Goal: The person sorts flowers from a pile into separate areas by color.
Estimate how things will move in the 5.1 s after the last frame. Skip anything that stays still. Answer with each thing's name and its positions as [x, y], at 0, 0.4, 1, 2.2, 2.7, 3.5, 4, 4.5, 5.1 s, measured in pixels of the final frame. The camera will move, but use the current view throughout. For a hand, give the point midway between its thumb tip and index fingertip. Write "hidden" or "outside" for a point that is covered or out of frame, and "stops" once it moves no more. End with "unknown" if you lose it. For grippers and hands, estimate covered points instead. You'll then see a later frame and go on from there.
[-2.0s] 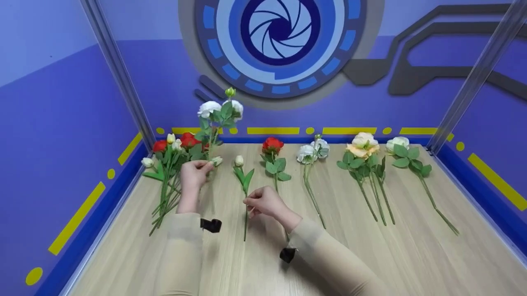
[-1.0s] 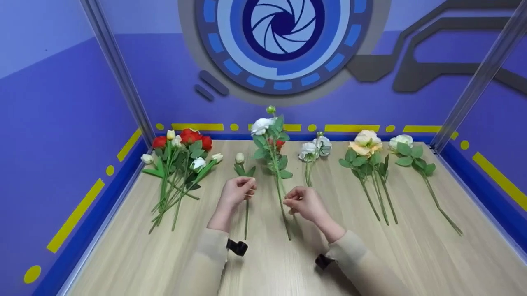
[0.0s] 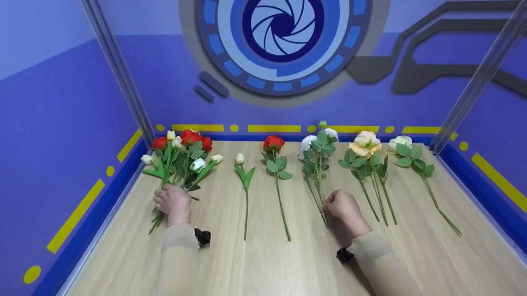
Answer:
red rose: [184, 160] [185, 160] [185, 161] [245, 150] [274, 160] [289, 171] [289, 174] stops
white rosebud: [189, 180] [189, 180] [189, 180] [189, 180] [189, 180] [189, 180] [190, 185] [189, 180] [181, 171]
left hand: [178, 191] [176, 194] [180, 197] [254, 183] [277, 192] [192, 199] [188, 206] [186, 199] [184, 192]
right hand: [328, 210] [327, 210] [327, 210] [290, 210] [281, 220] [294, 220] stops

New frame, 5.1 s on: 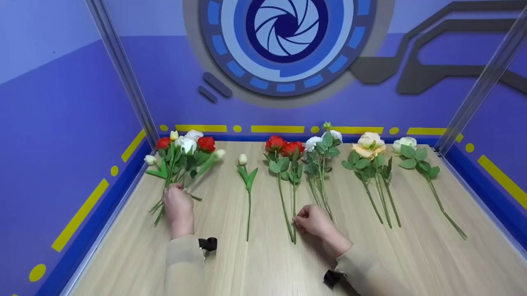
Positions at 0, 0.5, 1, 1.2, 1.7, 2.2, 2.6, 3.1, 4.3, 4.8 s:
white rosebud: [184, 173] [197, 168] [246, 168] [268, 176] [293, 180] [336, 170] [341, 189] [331, 186] stops
white tulip: [200, 172] [201, 184] [201, 184] [201, 184] [201, 184] [201, 184] [200, 185] [203, 188] [217, 171] [241, 166]
left hand: [187, 192] [202, 183] [253, 185] [275, 193] [275, 193] [208, 188] [192, 202] [193, 208] [221, 189] [247, 189]
right hand: [298, 222] [299, 220] [289, 215] [284, 214] [298, 211] [334, 202] [343, 211] [337, 209] [327, 199] [273, 214]

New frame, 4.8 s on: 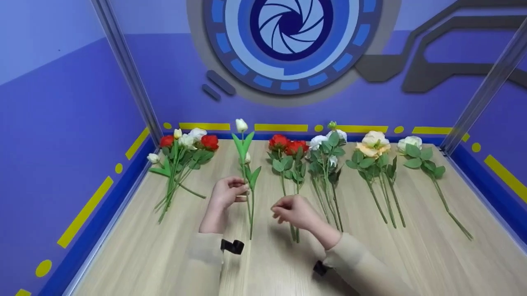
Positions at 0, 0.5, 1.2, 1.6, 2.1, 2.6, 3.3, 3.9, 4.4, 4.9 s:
white tulip: [245, 164] [251, 168] [258, 186] stops
red rose: [193, 166] [193, 166] [193, 166] [195, 167] [202, 170] [209, 171] [240, 156] [266, 161] [287, 166] [291, 176]
left hand: [250, 188] [256, 187] [182, 187] [182, 191] [201, 188] [213, 184] [249, 184] [273, 191] [232, 183] [193, 191]
right hand: [276, 213] [258, 214] [262, 220] [259, 229] [259, 230] [260, 229] [266, 213] [272, 211] [291, 208] [299, 216]

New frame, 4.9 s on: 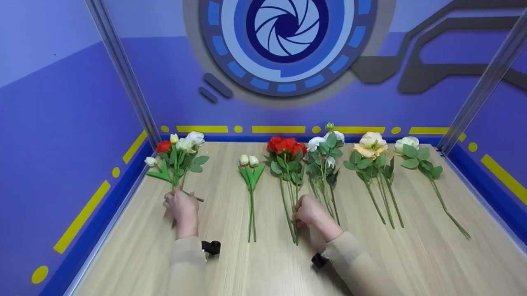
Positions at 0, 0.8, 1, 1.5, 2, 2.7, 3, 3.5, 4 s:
pale yellow tulip: [175, 171] [186, 179] [186, 180] [188, 178] [186, 173] [223, 141] [249, 142] [263, 158] [252, 183]
red rose: [170, 167] [182, 176] stops
cream rose: [181, 169] [190, 177] stops
white rose: [188, 166] [198, 174] stops
left hand: [191, 194] [194, 222] [195, 221] [195, 206] [189, 200] [225, 185] [250, 191] [265, 206] [192, 188]
right hand: [298, 218] [299, 225] [298, 226] [298, 225] [298, 220] [278, 202] [263, 186] [261, 189] [257, 208]

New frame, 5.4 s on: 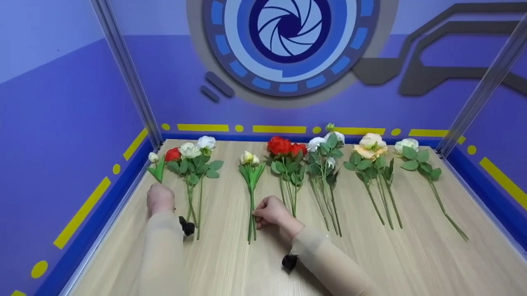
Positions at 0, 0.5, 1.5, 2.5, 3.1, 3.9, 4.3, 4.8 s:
white tulip: [160, 181] [161, 178] [226, 163] [242, 187] stops
red rose: [184, 174] [184, 174] [184, 174] [184, 174] [184, 174] [183, 174] [191, 161] [198, 166]
cream rose: [190, 176] [190, 176] [190, 176] [190, 176] [190, 176] [189, 172] [196, 153] [220, 177]
left hand: [171, 198] [176, 189] [234, 183] [224, 189] [196, 206] [190, 197] [199, 186] [207, 184]
right hand: [257, 217] [261, 215] [248, 206] [256, 220] [256, 225] [258, 220] [256, 213] [252, 213]

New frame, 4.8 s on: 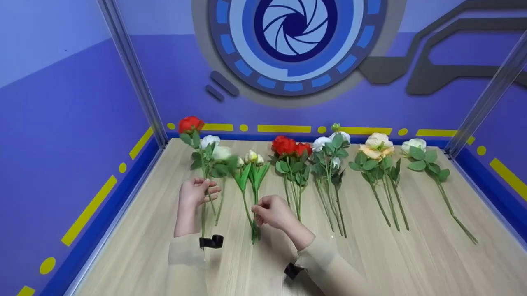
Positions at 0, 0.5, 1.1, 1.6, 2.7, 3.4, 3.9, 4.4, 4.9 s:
red rose: [203, 165] [237, 160] [254, 156] [279, 160] [299, 173] stops
cream rose: [224, 177] [225, 173] [225, 173] [225, 173] [224, 178] [231, 163] [250, 160] [265, 160] [276, 157]
left hand: [212, 183] [244, 180] [262, 185] [233, 183] [224, 199] [239, 187] [257, 187] [276, 191] [279, 189]
right hand: [256, 213] [255, 209] [260, 203] [281, 202] [299, 197] [302, 200] [290, 200] [277, 209] [286, 206]

